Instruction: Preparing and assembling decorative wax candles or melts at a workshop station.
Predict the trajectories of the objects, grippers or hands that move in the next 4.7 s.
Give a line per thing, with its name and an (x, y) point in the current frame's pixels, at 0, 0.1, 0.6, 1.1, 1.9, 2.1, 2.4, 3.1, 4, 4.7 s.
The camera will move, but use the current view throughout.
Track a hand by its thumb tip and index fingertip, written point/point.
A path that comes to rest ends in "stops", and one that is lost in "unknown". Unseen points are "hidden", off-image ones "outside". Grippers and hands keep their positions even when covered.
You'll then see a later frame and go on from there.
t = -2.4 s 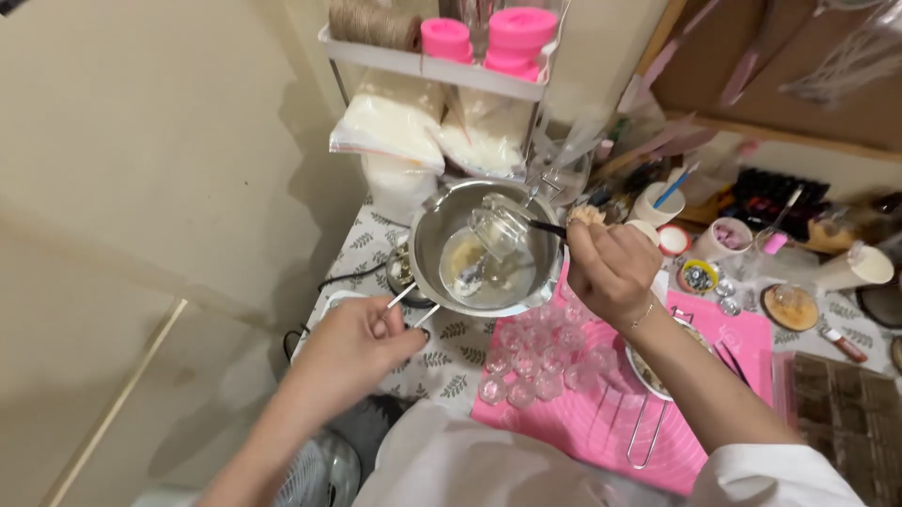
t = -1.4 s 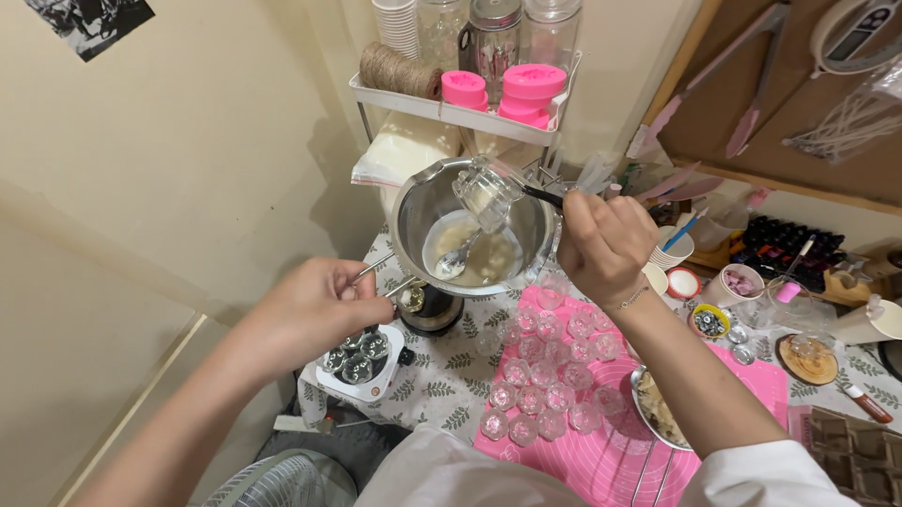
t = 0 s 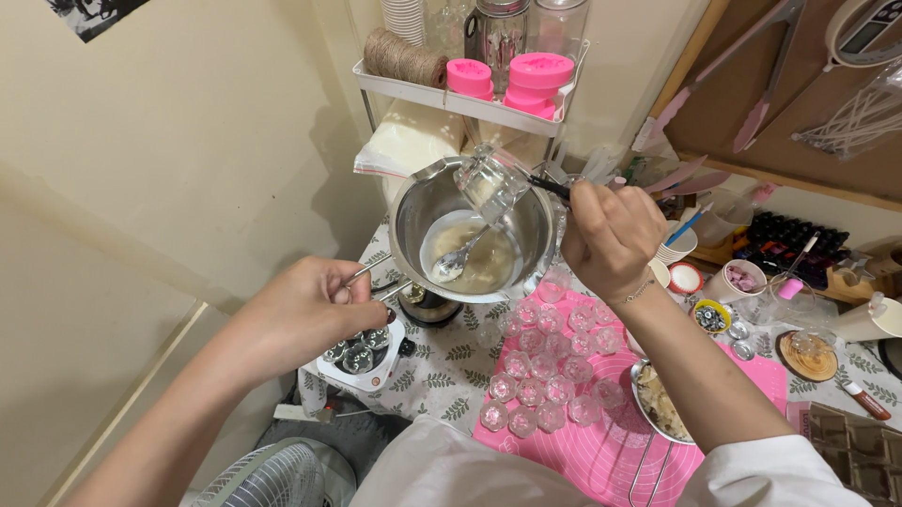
steel melting pot with wire handle: (472, 230) (473, 231) (475, 233) (475, 234) (502, 291) (538, 310) (600, 323) (603, 309) (443, 377) (440, 384)
small faceted glass cup: (490, 183) (490, 184) (489, 186) (488, 184) (548, 266) (589, 292) (641, 305) (704, 272) (578, 282) (481, 303)
black tweezers: (550, 186) (548, 186) (547, 188) (546, 185) (593, 274) (630, 300) (682, 311) (744, 281) (603, 279) (498, 295)
left hand: (389, 313)/(347, 321) (384, 315)/(349, 319) (385, 317)/(350, 323) (390, 316)/(350, 322) (427, 359)/(398, 365) (467, 378)/(442, 378) (526, 382)/(504, 386) (564, 371)/(544, 378) (426, 445)/(410, 460) (427, 450)/(413, 465)
right hand: (583, 199)/(574, 184) (583, 199)/(574, 184) (582, 197)/(574, 184) (578, 197)/(573, 183) (614, 293)/(611, 278) (644, 328)/(644, 307) (699, 342)/(700, 321) (754, 309)/(751, 296) (617, 297)/(616, 289) (510, 304)/(509, 305)

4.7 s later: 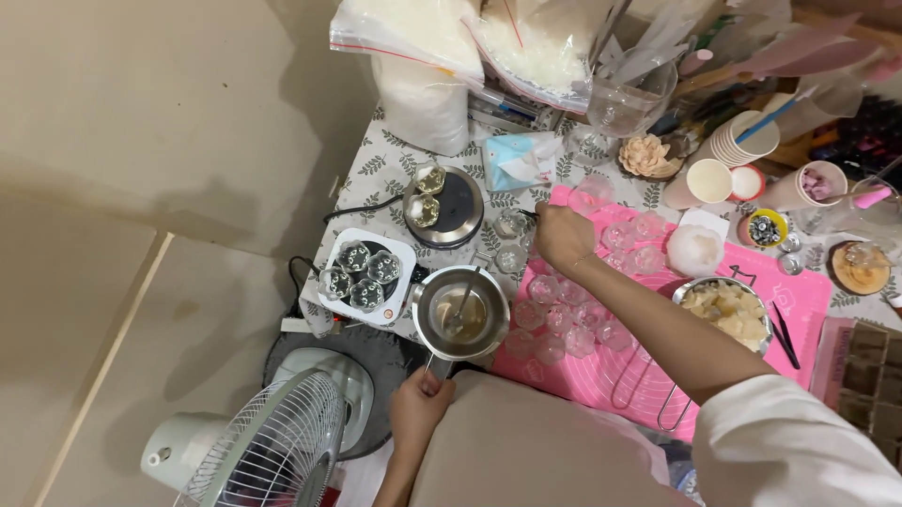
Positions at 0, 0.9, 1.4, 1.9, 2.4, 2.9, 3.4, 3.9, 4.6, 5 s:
small faceted glass cup: (510, 224) (510, 235) (510, 235) (510, 235) (510, 235) (510, 235) (510, 235) (510, 235) (512, 236) (498, 241)
black tweezers: (531, 214) (633, 372) (658, 369) (644, 385) stops
metal spoon: (461, 308) (461, 308) (461, 308) (461, 308) (469, 305) (466, 318) (466, 314) (463, 317) (516, 232) (510, 236)
right hand: (543, 222)/(541, 222) (613, 389)/(622, 392) (631, 385)/(640, 383) (570, 332)/(576, 320) (494, 276)/(496, 271) (482, 327)/(474, 315) (490, 337)/(481, 319) (487, 342)/(478, 327) (546, 220)/(540, 211) (550, 216)/(540, 216)

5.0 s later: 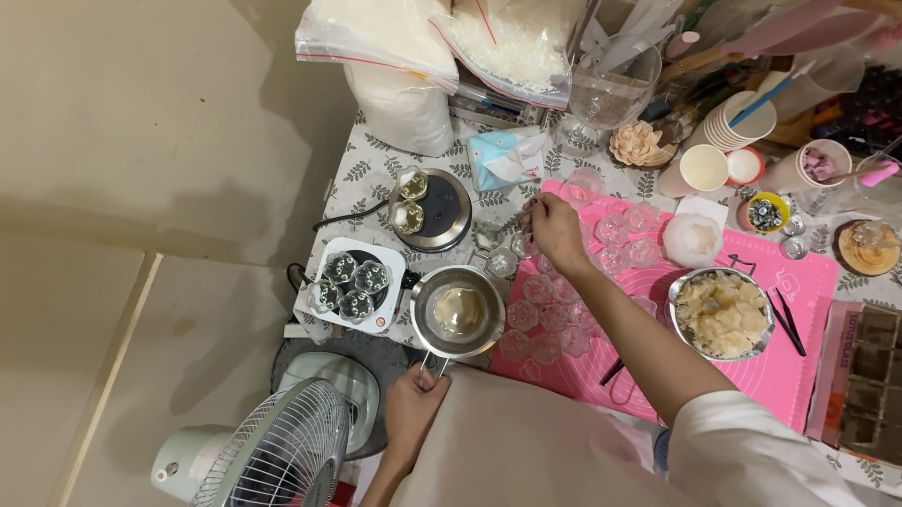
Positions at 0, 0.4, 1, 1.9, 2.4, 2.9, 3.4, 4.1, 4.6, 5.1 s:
small faceted glass cup: (488, 232) (480, 238) (481, 235) (478, 238) (478, 240) (474, 246) (468, 249) stops
metal spoon: (502, 227) (496, 230) (498, 228) (496, 232) (495, 234) (493, 239) (498, 230) (464, 317) stops
right hand: (538, 204)/(529, 205) (531, 211)/(520, 215) (533, 212)/(521, 215) (531, 216)/(519, 218) (534, 223)/(523, 226) (531, 227)/(521, 229) (545, 219)/(534, 219) (493, 341)/(480, 322) stops

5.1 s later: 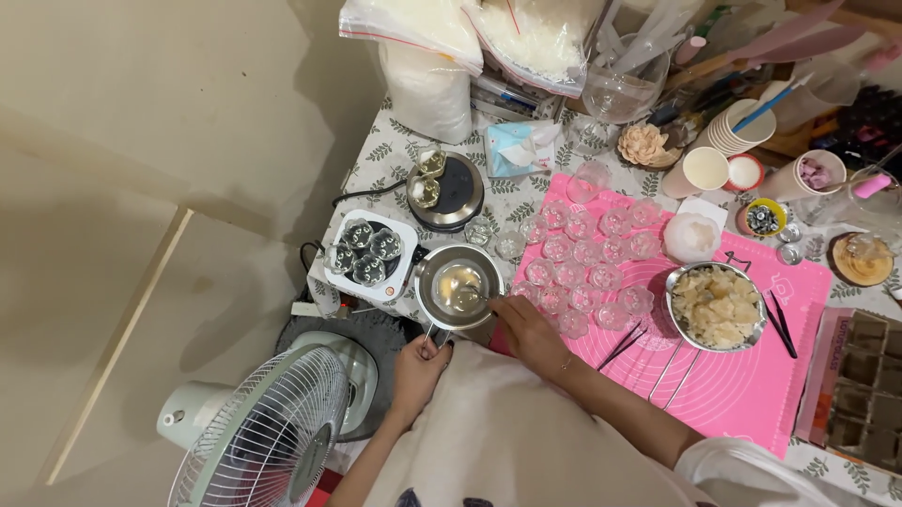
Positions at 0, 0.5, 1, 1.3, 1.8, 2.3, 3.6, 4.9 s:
steel melting pot with wire handle: (458, 287) (460, 288) (462, 289) (463, 290) (465, 286) (468, 286) (479, 292) (479, 292)
metal spoon: (474, 300) (479, 295) (481, 294) (479, 294) (484, 284) (485, 292) (491, 292) (511, 280)
left hand: (449, 348)/(433, 365) (445, 351)/(429, 364) (446, 351)/(430, 363) (447, 350)/(433, 363) (449, 348)/(434, 358) (452, 346)/(438, 354) (435, 366)/(410, 341) (448, 318)/(441, 331)
right hand: (504, 320)/(492, 302) (508, 315)/(499, 296) (511, 314)/(510, 298) (513, 315)/(512, 302) (516, 313)/(507, 286) (517, 321)/(516, 309) (532, 306)/(525, 309) (806, 365)/(774, 356)

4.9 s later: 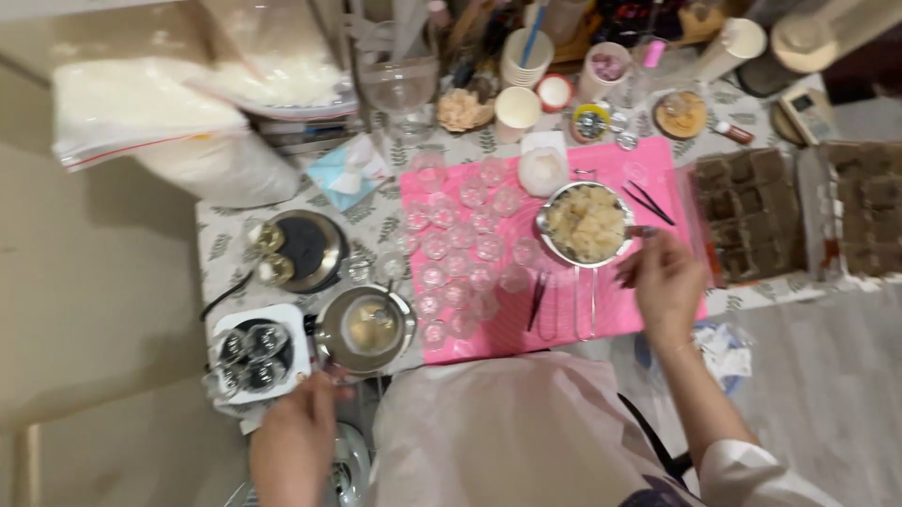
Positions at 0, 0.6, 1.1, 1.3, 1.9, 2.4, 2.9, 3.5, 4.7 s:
black tweezers: (537, 300) (537, 300) (537, 300) (537, 300) (537, 300) (537, 300) (551, 285) (504, 260) (299, 194)
white tissue: (358, 166) (358, 166) (356, 150) (347, 124) (337, 338) (431, 359) (293, 377) (231, 424) (270, 408)
small faceted glass cup: (266, 237) (266, 237) (266, 237) (266, 237) (266, 237) (266, 237) (266, 237) (266, 237) (276, 210)
left hand: (334, 372)/(342, 383) (476, 283)/(451, 249) (411, 313)/(382, 279) (373, 351)/(344, 318) (337, 331)/(305, 285) (414, 358)/(420, 334) (285, 360)/(295, 330) (200, 421)/(229, 388) (242, 404)/(264, 385)
right hand: (651, 235)/(629, 237) (691, 194)/(663, 205) (363, 173)/(329, 130) (349, 115)/(346, 108) (383, 340)/(372, 343) (440, 341)/(418, 333) (544, 302)/(565, 290) (513, 282)/(507, 262) (303, 197)/(314, 192)

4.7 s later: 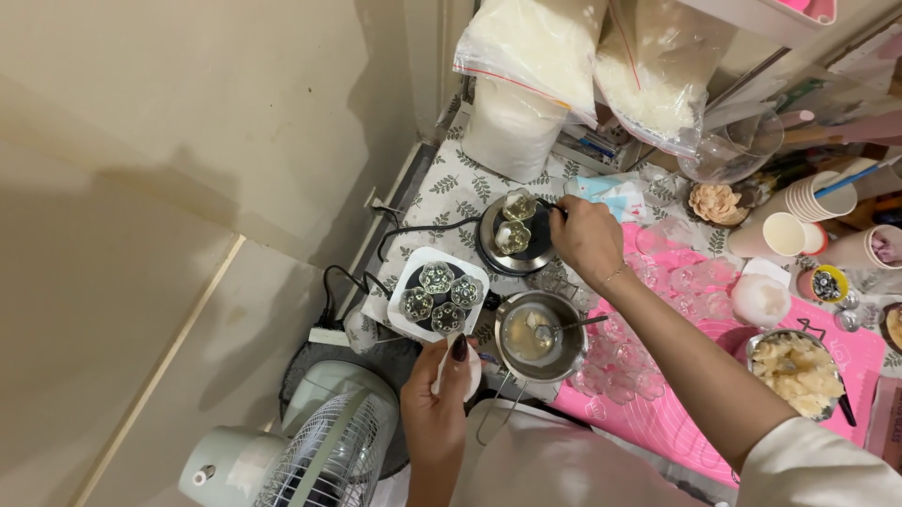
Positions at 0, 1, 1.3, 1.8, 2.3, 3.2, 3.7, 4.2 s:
black tweezers: (551, 206) (559, 206) (580, 262) (569, 335) (567, 365) (573, 370) (561, 374) (553, 378)
white tissue: (459, 369) (465, 370) (462, 379) (483, 405) (485, 410) (482, 369) (495, 350) (501, 337)
small faceted glass cup: (519, 206) (527, 204) (543, 262) (536, 339) (518, 348) (521, 352) (505, 353) (496, 349)
left hand: (458, 353)/(471, 347) (469, 356)/(480, 349) (465, 369)/(474, 359) (498, 405)/(481, 378) (501, 416)/(469, 385) (481, 371)/(475, 356) (491, 367)/(489, 346) (496, 351)/(493, 328)
right hand: (555, 211)/(559, 211) (566, 211)/(564, 214) (592, 268)/(589, 263) (583, 335)/(582, 337) (570, 362)/(570, 373) (574, 368)/(574, 381) (559, 371)/(557, 383) (545, 376)/(547, 388)

